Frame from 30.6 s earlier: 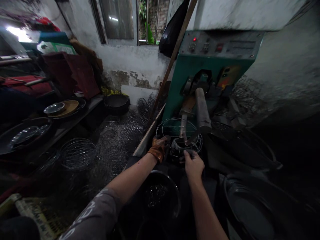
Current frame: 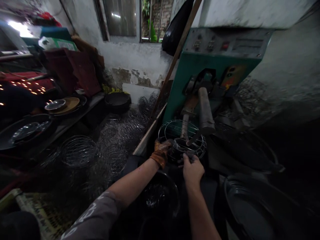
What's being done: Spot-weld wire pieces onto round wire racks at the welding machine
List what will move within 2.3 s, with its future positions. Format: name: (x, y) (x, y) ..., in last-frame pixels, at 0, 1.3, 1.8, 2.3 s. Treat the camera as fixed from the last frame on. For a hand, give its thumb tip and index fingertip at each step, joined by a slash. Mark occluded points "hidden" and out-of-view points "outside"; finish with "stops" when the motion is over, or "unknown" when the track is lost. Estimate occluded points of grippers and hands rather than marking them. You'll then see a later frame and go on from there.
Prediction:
right hand: (185, 152)/(184, 156) (182, 157)/(181, 155) (153, 205)/(148, 203) (159, 194)/(153, 191)

